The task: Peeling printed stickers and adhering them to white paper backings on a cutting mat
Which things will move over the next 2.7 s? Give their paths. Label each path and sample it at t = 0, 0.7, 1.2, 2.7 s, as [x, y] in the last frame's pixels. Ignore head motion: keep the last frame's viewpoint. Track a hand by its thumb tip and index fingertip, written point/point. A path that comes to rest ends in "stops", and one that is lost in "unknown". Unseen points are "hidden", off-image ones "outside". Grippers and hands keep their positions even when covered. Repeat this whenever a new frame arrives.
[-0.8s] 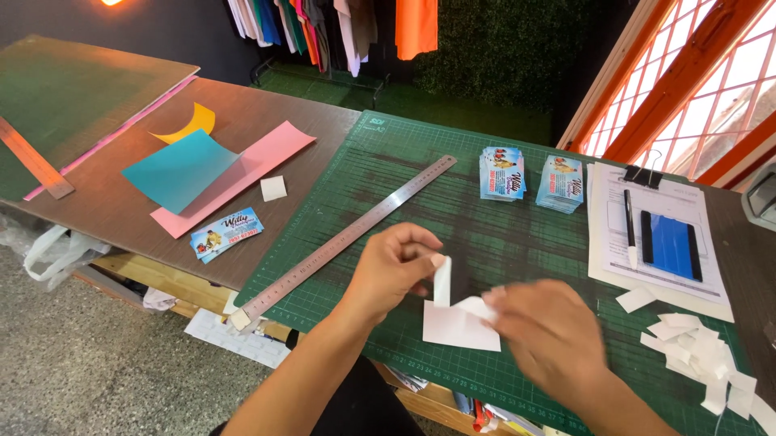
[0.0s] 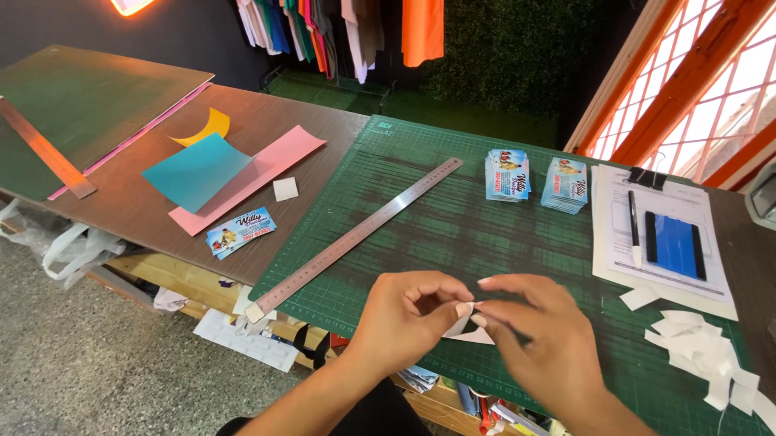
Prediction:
black adhesive strip: [474, 310] [532, 357] [505, 304] [464, 316]
white rectangular card: [473, 335] [473, 335] [472, 311] [465, 314]
left hand: [467, 303]/[470, 306] [412, 296]/[413, 275] [435, 323]/[437, 338] [453, 335]/[448, 310]
right hand: [483, 315]/[474, 313] [551, 378]/[547, 361] [527, 309]/[513, 300] [468, 309]/[469, 313]

